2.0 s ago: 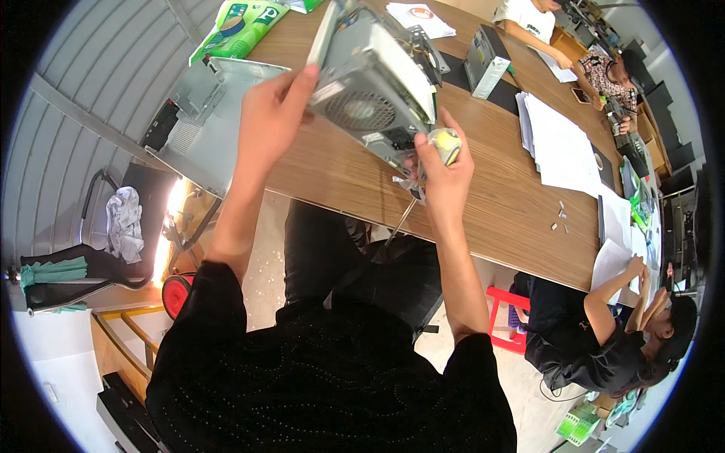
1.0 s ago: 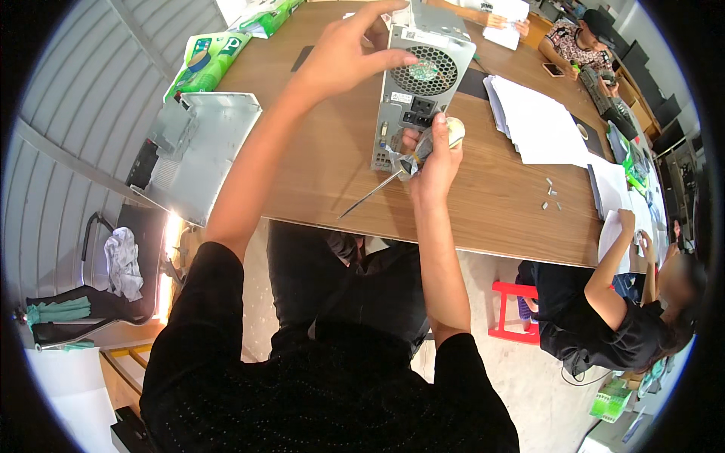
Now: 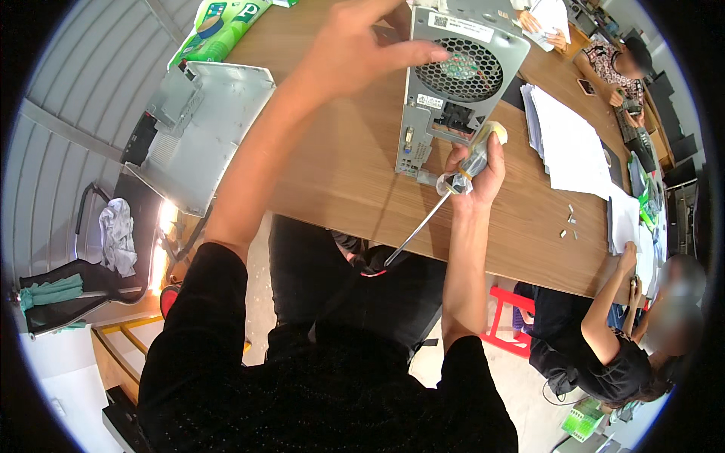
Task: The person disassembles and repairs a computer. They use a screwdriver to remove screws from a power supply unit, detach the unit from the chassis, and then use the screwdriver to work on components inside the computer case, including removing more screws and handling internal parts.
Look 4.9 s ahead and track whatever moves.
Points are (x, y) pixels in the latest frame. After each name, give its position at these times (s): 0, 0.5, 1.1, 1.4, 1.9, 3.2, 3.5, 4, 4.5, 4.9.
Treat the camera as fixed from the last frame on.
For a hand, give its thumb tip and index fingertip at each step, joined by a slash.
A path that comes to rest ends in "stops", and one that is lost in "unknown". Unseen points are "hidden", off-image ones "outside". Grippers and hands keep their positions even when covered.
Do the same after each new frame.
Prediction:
long screwdriver with yellow handle: (458, 183) (453, 187) (441, 187) (438, 188) (436, 187) (430, 183) (429, 184) (431, 188) stops
left hand: (438, 59)/outside (440, 53)/outside (444, 47)/outside (446, 45)/outside (428, 79)/outside (517, 30)/(496, 14) (521, 20)/(502, 15) (539, 35)/(521, 24) (527, 20)/(497, 5) (553, 36)/(516, 17)
right hand: (496, 133)/(479, 122) (488, 137)/(474, 120) (465, 135)/(464, 111) (462, 134)/(467, 109) (461, 137)/(465, 108) (465, 133)/(463, 109) (467, 136)/(463, 113) (470, 144)/(468, 119) (469, 145)/(470, 115) (471, 154)/(469, 117)

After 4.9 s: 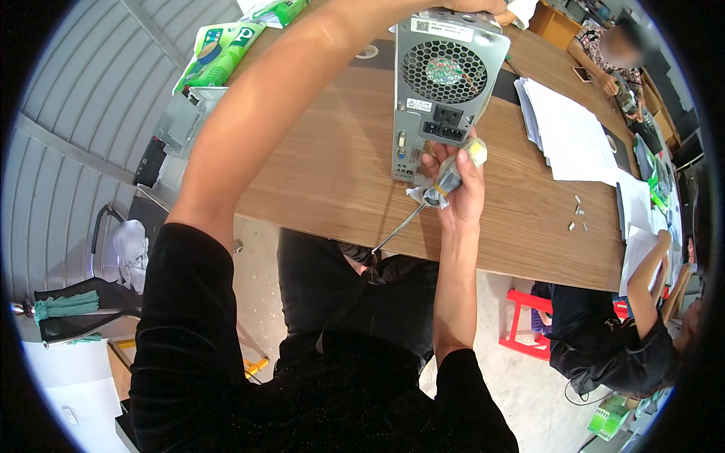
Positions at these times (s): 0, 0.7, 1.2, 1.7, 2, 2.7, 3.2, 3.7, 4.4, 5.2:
grey computer case with power supply: (442, 95) (439, 94) (436, 91) (432, 89) (433, 89) (441, 92) (458, 66) (460, 63) (447, 55) (460, 108)
long screwdriver with yellow handle: (432, 196) (432, 201) (433, 198) (433, 195) (433, 196) (437, 208) (397, 220) (366, 163) stops
left hand: (522, 19)/(486, 8) outside outside outside outside outside (529, 28)/(521, 13) (534, 24)/(525, 8) (539, 37)/(529, 12) (510, 10)/outside
right hand: (459, 152)/(459, 117) (460, 165)/(455, 117) (456, 159)/(453, 118) (456, 153)/(451, 116) (458, 152)/(452, 116) (458, 162)/(460, 129) (307, 214)/(306, 191) (262, 122)/(263, 115) (249, 107)/(249, 106) (326, 180)/(329, 177)

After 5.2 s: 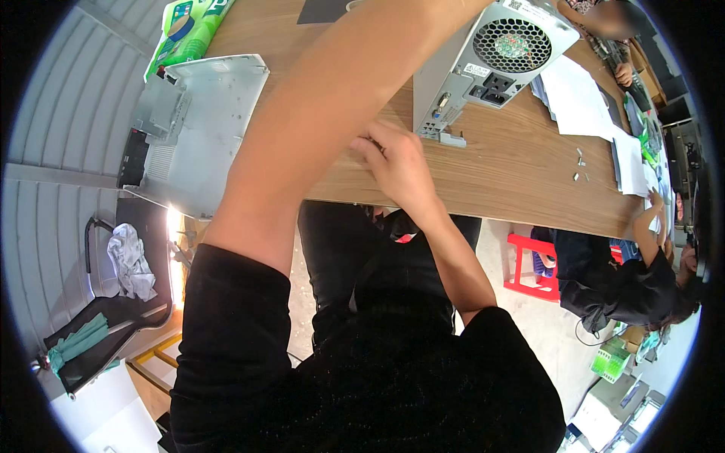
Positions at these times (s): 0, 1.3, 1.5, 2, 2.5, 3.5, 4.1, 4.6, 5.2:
grey computer case with power supply: (481, 66) (468, 64) (466, 64) (468, 65) (464, 62) (500, 24) (503, 40) (497, 36) (498, 34)
small metal screw: hidden (504, 19) (505, 17) (509, 13) (513, 8) hidden hidden hidden hidden
left hand: outside outside outside outside outside (464, 10)/(546, 6) (443, 18)/(541, 12) (419, 13)/(532, 7) (462, 22)/outside
right hand: (354, 143)/(355, 139) (497, 23)/(511, 29) (500, 18)/(514, 22) (508, 16)/(521, 19) (507, 12)/(535, 19) (464, 12)/(546, 14) (474, 19)/(558, 23) (456, 13)/(547, 16) (483, 17)/(545, 6)

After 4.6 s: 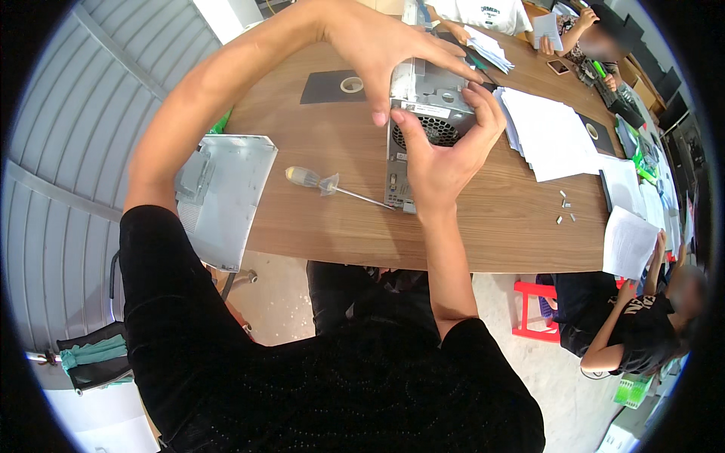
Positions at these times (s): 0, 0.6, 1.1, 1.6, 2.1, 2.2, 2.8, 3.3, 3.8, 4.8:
small metal screw: hidden hidden (426, 107) hidden hidden hidden (444, 106) (460, 109) (449, 106) (444, 102)
left hand: (366, 115)/(468, 79) (402, 114)/(471, 65) (407, 112)/(483, 73) (428, 113)/(493, 73) (438, 113)/(498, 75) (438, 116)/(495, 80) (433, 111)/(491, 69) (434, 115)/(488, 68) (433, 113)/(489, 67) (473, 61)/(476, 56)
right hand: (389, 112)/(469, 90) (415, 107)/(473, 76) (422, 109)/(433, 106) (445, 109)/(458, 109) (449, 99)/(466, 126) (449, 100)/(469, 123) (441, 105)/(464, 110) (460, 118)/(471, 113) (445, 108)/(460, 105) (434, 105)/(452, 104)

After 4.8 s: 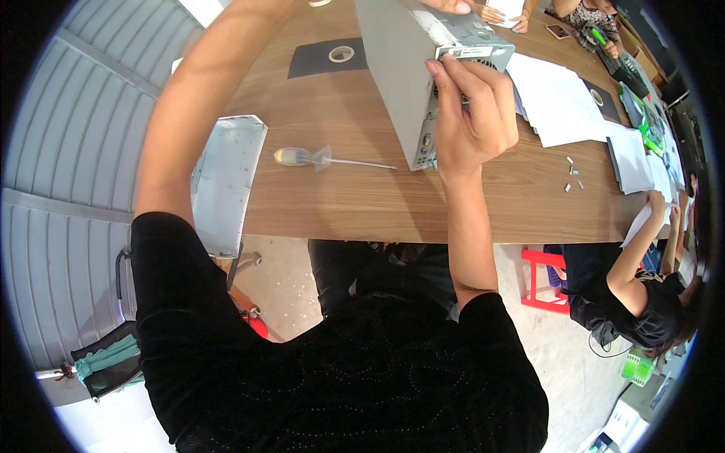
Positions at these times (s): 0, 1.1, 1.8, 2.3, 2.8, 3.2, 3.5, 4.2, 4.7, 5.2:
small metal screw: (437, 59) (453, 64) (489, 66) (444, 60) (438, 57) (436, 59) (438, 61) (438, 62) (440, 56) (447, 59)
left hand: (466, 15)/(469, 12) (489, 14)/(461, 8) (484, 10)/(455, 3) (479, 7)/(449, 0) (485, 11)/(453, 4) (484, 9)/(455, 0) (487, 10)/(459, 1) (484, 8)/outside (483, 6)/outside (487, 7)/(466, 0)
right hand: (426, 63)/(446, 60) (453, 67)/(463, 67) (482, 66)/(494, 68) (442, 66)/(454, 64) (437, 63)/(449, 63) (430, 64)/(446, 68) (432, 65)/(445, 65) (435, 67)/(448, 62) (438, 65)/(448, 58) (432, 64)/(452, 83)

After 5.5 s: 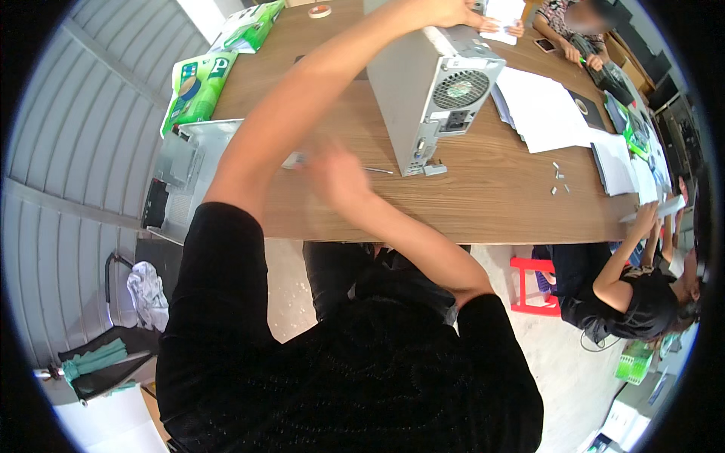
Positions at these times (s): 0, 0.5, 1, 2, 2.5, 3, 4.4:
long screwdriver with yellow handle: (317, 164) (426, 205) (511, 287) (547, 219) (543, 209) stops
small metal screw: (444, 69) (444, 69) (444, 69) (444, 69) (470, 76) stops
left hand: (482, 25)/(461, 17) (469, 18)/(455, 13) (467, 14)/(453, 8) (470, 13)/(451, 4) (474, 16)/(459, 6) (474, 16)/(464, 6) (474, 15)/(453, 7)
right hand: (304, 162)/(312, 147) (417, 214)/(421, 176) (556, 263)/(539, 264) (556, 281)/(570, 254) (553, 267)/(566, 239) stops

